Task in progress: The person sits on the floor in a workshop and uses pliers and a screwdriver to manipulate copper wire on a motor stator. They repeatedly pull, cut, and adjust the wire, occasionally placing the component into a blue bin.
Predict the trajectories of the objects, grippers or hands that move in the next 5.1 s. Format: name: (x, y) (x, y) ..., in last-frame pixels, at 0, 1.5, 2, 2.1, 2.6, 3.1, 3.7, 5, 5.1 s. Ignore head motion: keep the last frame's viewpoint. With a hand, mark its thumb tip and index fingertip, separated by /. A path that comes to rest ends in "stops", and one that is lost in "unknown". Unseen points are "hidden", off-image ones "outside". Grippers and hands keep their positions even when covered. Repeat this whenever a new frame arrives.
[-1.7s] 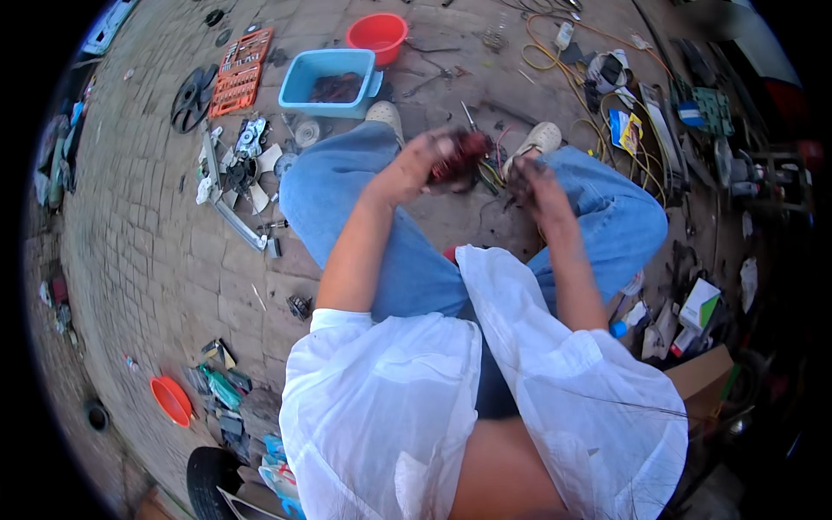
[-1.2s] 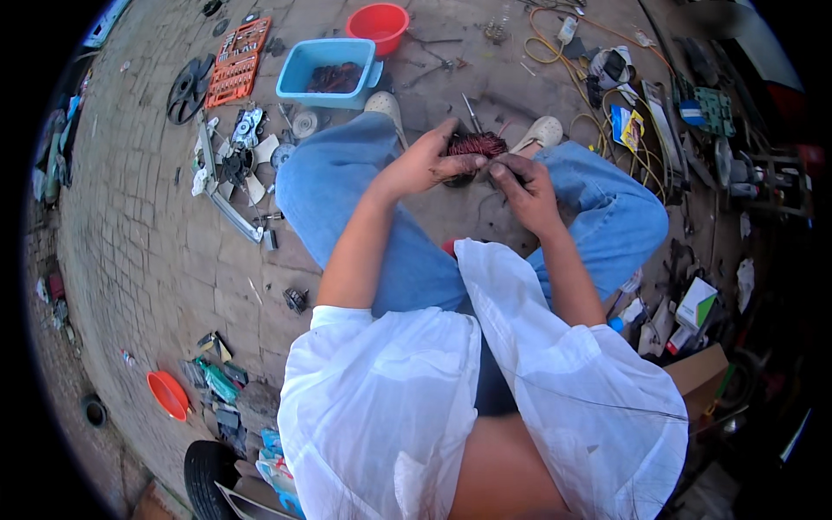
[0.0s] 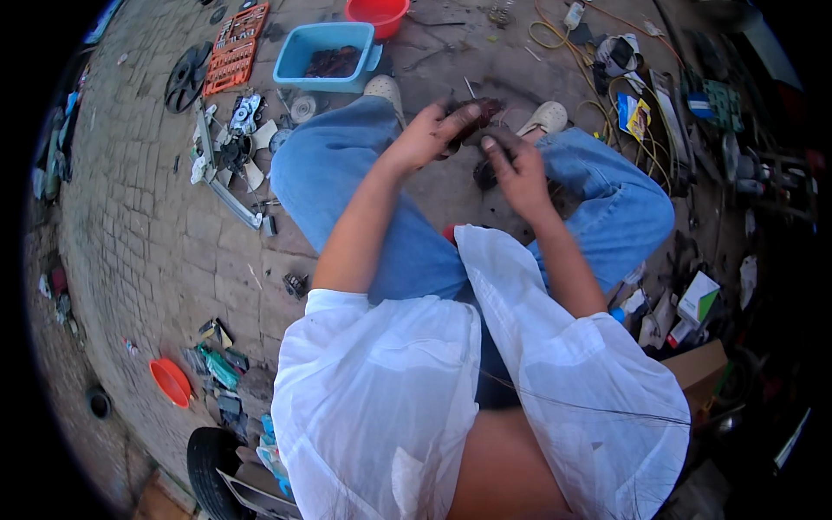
copper wire bundle: (473, 114) (459, 144) (483, 129) (483, 127) (475, 93) (447, 42) (403, 13) (448, 95) (448, 92)
round slotted motor stator: (485, 174) (485, 174) (485, 174) (485, 174) (485, 174) (469, 72) (430, 66) stops
green and yellow pliers: (489, 153) (489, 153) (489, 153) (489, 153) (489, 153) (489, 153) (489, 153) (470, 128) (475, 126)
left hand: (475, 110)/(460, 109) (462, 164)/(435, 133) (499, 130)/(467, 124) (494, 126)/(472, 121) (470, 84)/(470, 91) (451, 29)/(439, 36) (400, 2)/(406, 18) (439, 100)/(455, 91) (440, 98)/(453, 90)
right hand: (487, 141)/(483, 136) (468, 145)/(472, 145) (506, 146)/(504, 130) (493, 149)/(487, 136) (479, 110)/(479, 107) (443, 90)/(446, 94) (470, 167)/(487, 152) (466, 136)/(469, 140) (472, 133)/(477, 139)

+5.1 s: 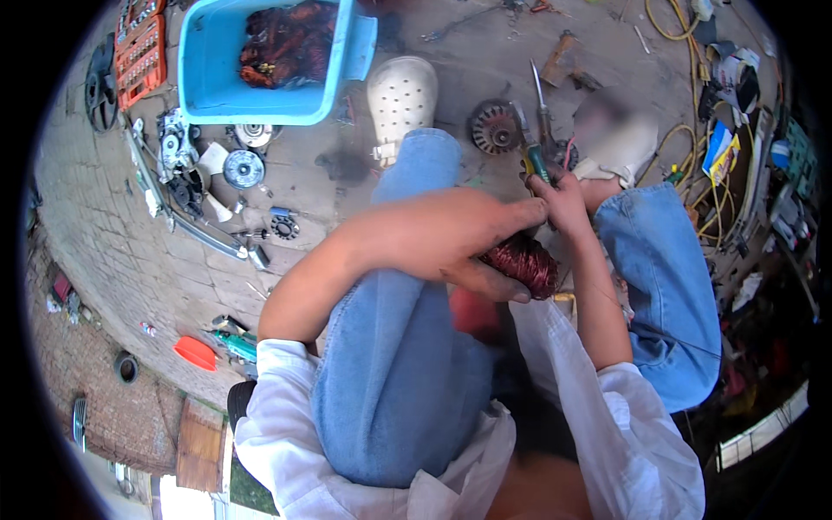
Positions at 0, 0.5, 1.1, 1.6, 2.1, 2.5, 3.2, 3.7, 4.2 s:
copper wire bundle: (523, 263) (534, 260) (512, 274) (501, 40) (403, 13) (410, 22) hidden hidden hidden
green and yellow pliers: (532, 153) (516, 177) (508, 163) (491, 170) (478, 159) (501, 112) (502, 74) (502, 81) (510, 97)
left hand: (507, 306)/(532, 239) (515, 300)/(545, 223) (496, 314)/(515, 246) (491, 16)/(478, 5) outside outside outside outside outside
right hand: (528, 179)/(532, 180) (503, 191)/(507, 204) (509, 187)/(513, 195) (493, 195)/(504, 202) (479, 184)/(488, 196) (512, 142)/(521, 128) (534, 90)/(538, 81) (515, 95)/(532, 87) (514, 97)/(518, 121)

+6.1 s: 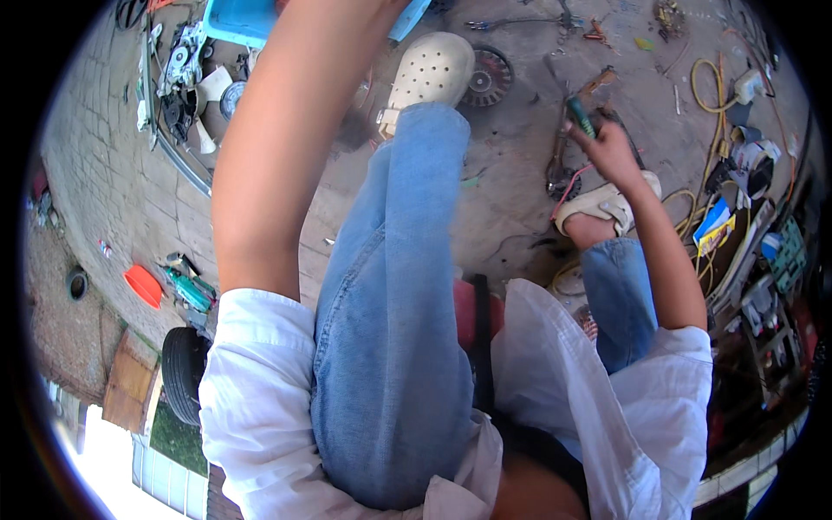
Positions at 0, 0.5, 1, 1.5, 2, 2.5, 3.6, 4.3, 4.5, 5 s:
copper wire bundle: hidden (511, 30) (465, 62) (459, 66) (448, 99) (481, 96) (485, 135) (471, 124) (478, 150) (459, 191)
green and yellow pliers: (573, 107) (535, 140) stops
right hand: (566, 131)/(584, 142) (576, 71)/(601, 41) (513, 163)/(502, 166) (521, 172)/(510, 188) (616, 88)/(609, 101) (535, 96)/(550, 67) (509, 178)/(503, 167) (499, 167)/(501, 154) (498, 201)/(494, 193) (512, 164)/(508, 164)

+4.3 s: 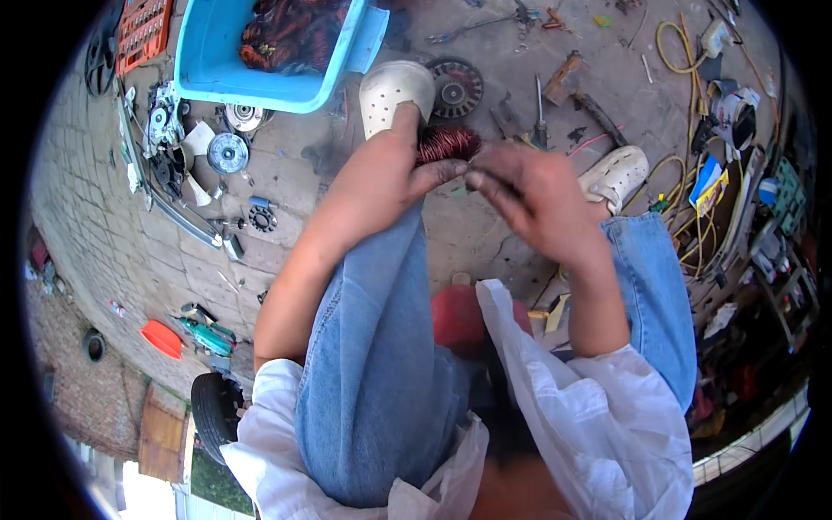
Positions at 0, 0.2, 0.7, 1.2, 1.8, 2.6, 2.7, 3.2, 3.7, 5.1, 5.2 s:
copper wire bundle: (446, 143) (456, 168) (446, 209) (460, 219) (445, 127) (437, 149) (449, 162) stops
long flathead screwdriver: (541, 121) (541, 121) (541, 121) (541, 121) (541, 121) (541, 121) (542, 124) (514, 104) (497, 108) (504, 72) (507, 65)
left hand: (450, 174)/(424, 132) (455, 188)/(441, 134) (448, 235)/(427, 192) (435, 217)/(454, 170) (461, 144)/(427, 117) (428, 139)/(448, 153) (444, 161)/(456, 162) (457, 187)/(451, 171) (458, 189)/(445, 166) stops
right hand: (478, 182)/(479, 167) (483, 214)/(478, 207) (491, 174)/(489, 173) (476, 237)/(466, 227) (468, 152)/(471, 133) (544, 132)/(555, 129) (548, 136)/(560, 138) (531, 136)/(540, 128) (537, 128)/(545, 118) (532, 56)/(561, 65) (531, 50)/(562, 60)

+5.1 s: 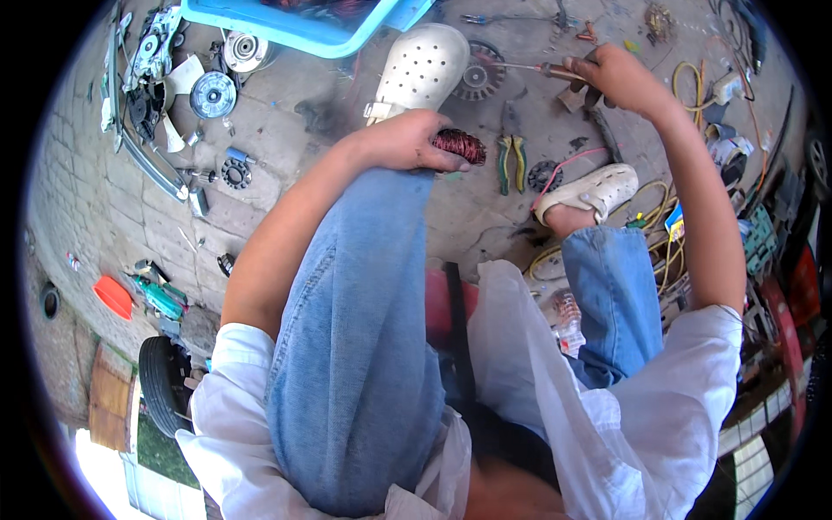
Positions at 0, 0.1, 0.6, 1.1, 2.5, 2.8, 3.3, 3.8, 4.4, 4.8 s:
long flathead screwdriver: (543, 69) (550, 62) (559, 71) (556, 77) (545, 76) (542, 97) (534, 97) (544, 56) (538, 54) (547, 75)
right hand: (566, 61)/(588, 75) (566, 54)/(590, 72) (574, 78)/(584, 94) (563, 82)/(575, 81) (551, 77)/(567, 106) (542, 104)/(543, 133) (531, 114)/(540, 120) (547, 69)/(573, 69) (534, 66)/(570, 70) (560, 93)/(582, 100)

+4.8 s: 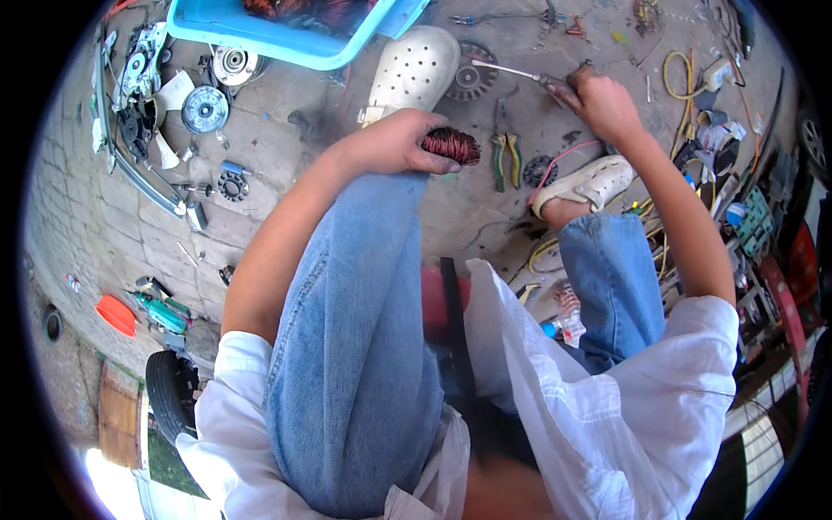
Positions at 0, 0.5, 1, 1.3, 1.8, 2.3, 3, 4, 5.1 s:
copper wire bundle: (450, 146) (463, 122) (457, 129) (454, 129) (455, 128) (456, 128) (456, 127) (453, 125) (463, 56)
long flathead screwdriver: (541, 79) (536, 90) (558, 79) (535, 102) (518, 76) (535, 75) (535, 92) (543, 90) (526, 93)
left hand: (452, 172)/(446, 144) (458, 149)/(464, 103) (451, 154)/(459, 115) (452, 153)/(459, 114) (448, 151)/(459, 108) (449, 148)/(454, 111) (450, 150)/(453, 112) (445, 147)/(456, 109) (470, 43)/(473, 53)
right hand: (552, 90)/(574, 95) (555, 106)/(563, 100) (565, 92)/(556, 96) (555, 119)/(551, 97) (563, 104)/(544, 82) (577, 104)/(552, 76) (561, 116)/(558, 98) (558, 109)/(557, 104) (539, 121)/(535, 118)

